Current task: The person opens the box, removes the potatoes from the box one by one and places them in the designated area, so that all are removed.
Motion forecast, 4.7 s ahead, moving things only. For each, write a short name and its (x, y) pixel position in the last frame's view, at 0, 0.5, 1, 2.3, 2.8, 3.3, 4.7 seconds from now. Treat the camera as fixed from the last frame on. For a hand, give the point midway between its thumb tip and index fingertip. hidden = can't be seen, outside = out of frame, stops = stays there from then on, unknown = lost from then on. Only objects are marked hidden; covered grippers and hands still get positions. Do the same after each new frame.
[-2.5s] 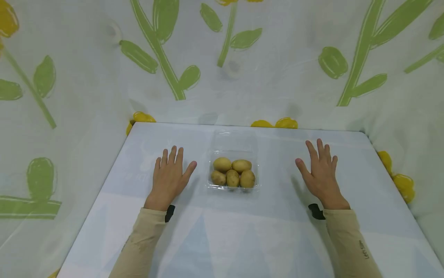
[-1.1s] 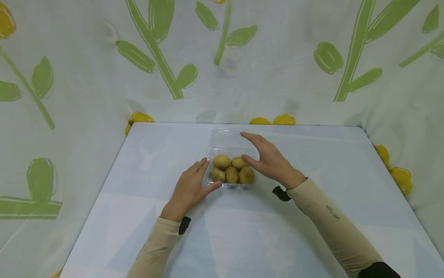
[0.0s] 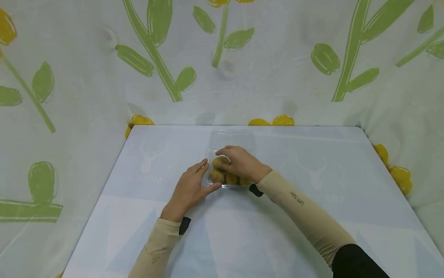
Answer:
pale yellow potato: (220, 163) (219, 163) (219, 164) (251, 147) (282, 145) (283, 152) (285, 151)
right hand: (216, 161) (216, 164) (216, 166) (247, 149) (278, 146) (280, 152) (283, 151)

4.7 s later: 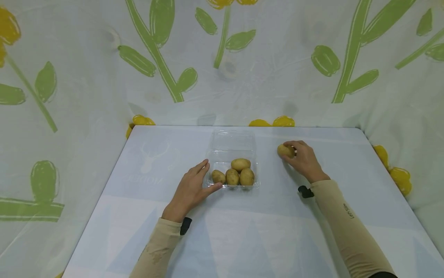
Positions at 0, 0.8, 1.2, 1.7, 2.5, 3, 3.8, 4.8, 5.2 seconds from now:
small brownish potato: (219, 177) (219, 177) (219, 177) (219, 177) (219, 177) (218, 178) (218, 177) (223, 166) (236, 160)
right hand: (284, 151) (285, 147) (274, 143) (251, 146) (217, 169) (214, 178) (213, 178) (218, 168) (231, 162)

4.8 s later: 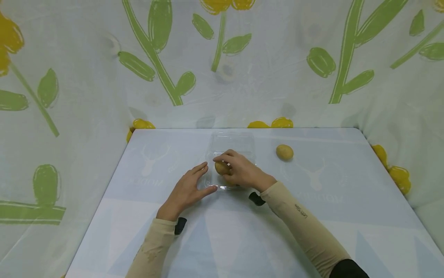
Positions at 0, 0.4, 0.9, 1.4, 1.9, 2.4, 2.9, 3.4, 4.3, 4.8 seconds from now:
small brownish potato: (222, 167) (234, 161) (268, 150) (300, 150) (302, 152) stops
right hand: (217, 169) (229, 163) (265, 151) (297, 150) (300, 151) (297, 153) stops

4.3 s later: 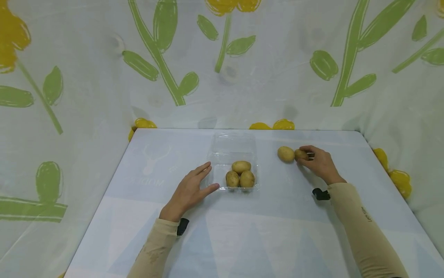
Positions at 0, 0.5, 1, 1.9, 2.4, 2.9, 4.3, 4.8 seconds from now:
right hand: (299, 155) (298, 155) (299, 154) (282, 147) (257, 162) (242, 177) (241, 184) (241, 185)

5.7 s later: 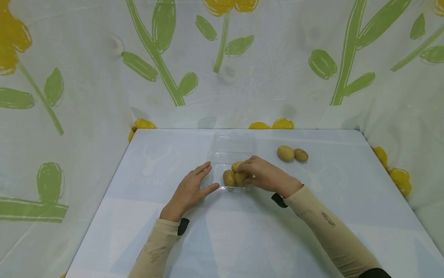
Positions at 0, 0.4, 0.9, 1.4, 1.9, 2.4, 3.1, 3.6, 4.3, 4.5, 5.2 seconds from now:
oval tan potato: (243, 178) (247, 170) (262, 161) (282, 155) (306, 146) (318, 145) (319, 151) (317, 154) stops
right hand: (240, 180) (244, 174) (257, 164) (279, 157) (304, 147) (317, 143) (318, 148) (315, 151) stops

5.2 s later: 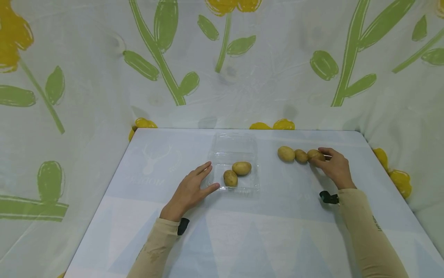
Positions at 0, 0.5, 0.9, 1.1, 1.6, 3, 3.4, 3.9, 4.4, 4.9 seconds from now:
oval yellow potato: (241, 168) (241, 168) (241, 168) (241, 168) (241, 168) (238, 168) (238, 169) (238, 168) (240, 164) (251, 158)
right hand: (315, 154) (318, 144) (300, 140) (288, 141) (263, 148) (236, 171) (235, 172) (234, 172) (235, 166) (246, 160)

